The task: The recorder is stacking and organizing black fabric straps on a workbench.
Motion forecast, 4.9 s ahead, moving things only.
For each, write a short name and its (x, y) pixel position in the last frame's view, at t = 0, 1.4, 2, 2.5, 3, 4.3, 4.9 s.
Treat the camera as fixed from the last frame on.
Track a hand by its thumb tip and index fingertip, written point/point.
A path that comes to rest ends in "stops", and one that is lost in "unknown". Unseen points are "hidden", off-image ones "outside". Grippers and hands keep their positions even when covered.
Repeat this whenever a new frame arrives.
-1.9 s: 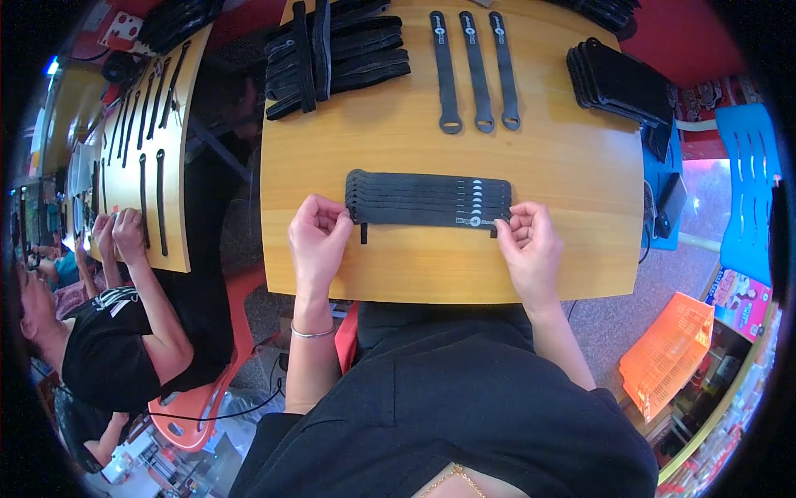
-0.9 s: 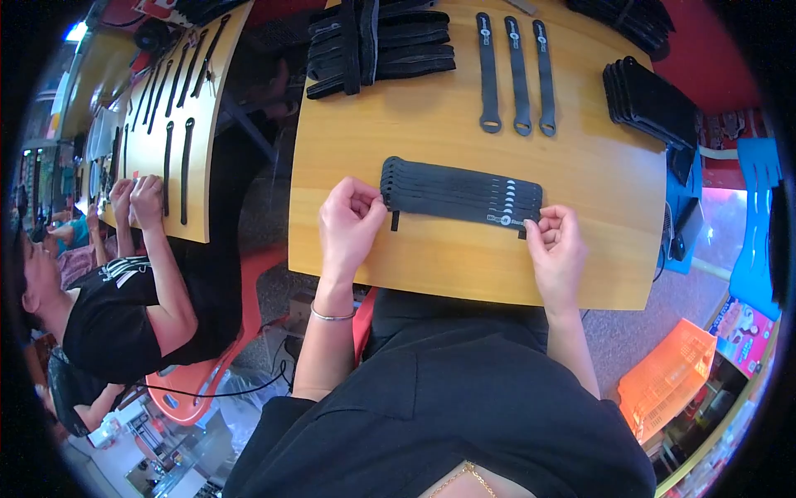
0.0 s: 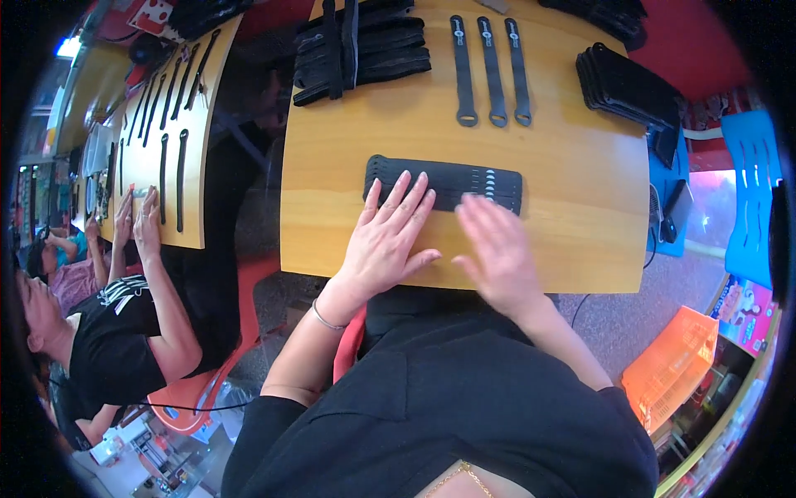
black strap with white logo: (520, 71) (536, 69) (487, 220) (447, 218) (443, 211) stops
left hand: (440, 251)/(432, 189) (509, 219)/(517, 164) (425, 220)/(438, 203) (376, 212)/(376, 203) (367, 203)/(367, 198) stops
right hand: (475, 244)/(480, 205) (536, 74)/(548, 61) (530, 225)/(522, 212) (529, 228)/(522, 214) (524, 220)/(528, 213) (519, 213)/(531, 208) (519, 212)/(531, 208)

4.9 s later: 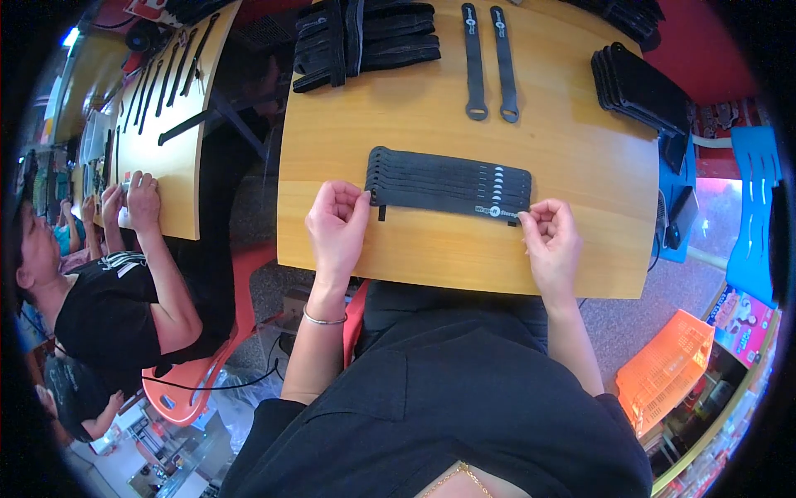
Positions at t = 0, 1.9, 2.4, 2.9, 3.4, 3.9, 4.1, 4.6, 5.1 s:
black strap with white logo: (506, 63) (506, 63) (506, 63) (506, 63) (506, 63) (506, 63) (506, 63) (506, 63) (528, 83)

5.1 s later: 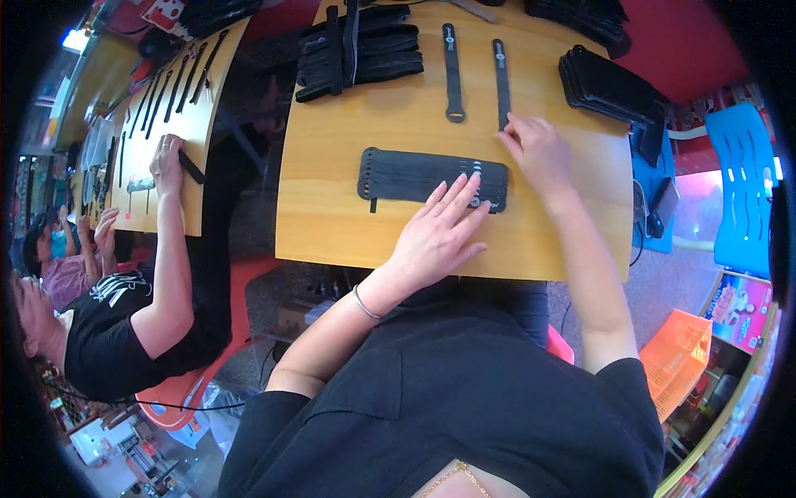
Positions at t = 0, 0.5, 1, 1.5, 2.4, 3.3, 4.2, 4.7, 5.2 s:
black strap with white logo: (502, 90) (513, 156) (454, 255) (434, 214) (433, 202) stops
left hand: (484, 244)/(488, 200) (500, 202)/(513, 191) (408, 240)/(417, 230) (368, 205)/(367, 197) (363, 193)/(360, 192) (363, 193)/(360, 192) unknown
right hand: (506, 132)/(516, 127) (492, 226)/(505, 220) (491, 270)/(491, 251) (510, 223)/(505, 215) (507, 211)/(519, 208) (505, 210)/(520, 207) (503, 209)/(518, 208) stops

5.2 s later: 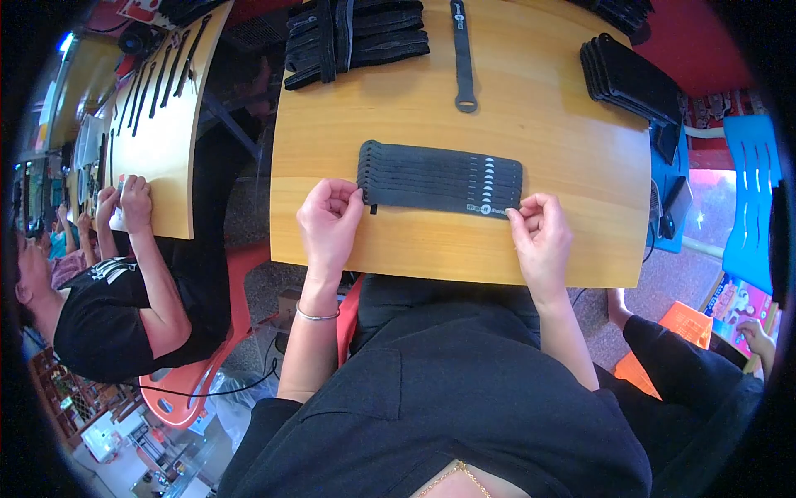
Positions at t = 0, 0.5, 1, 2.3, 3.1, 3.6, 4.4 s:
black strap with white logo: (463, 55) (463, 55) (463, 55) (513, 65) (438, 221) (438, 216) (440, 208)
left hand: (362, 189)/(358, 189) (391, 216)/(391, 180) (426, 247)/(404, 179) (474, 110)/(456, 99) (365, 215)/(367, 206) (360, 202)/(359, 196) (361, 196)/(357, 194)
right hand: (515, 209)/(530, 202) (486, 236)/(493, 198) (471, 269)/(486, 204) (513, 121)/(501, 101) (516, 237)/(510, 221) (520, 225)/(523, 215) (520, 216)/(531, 213)

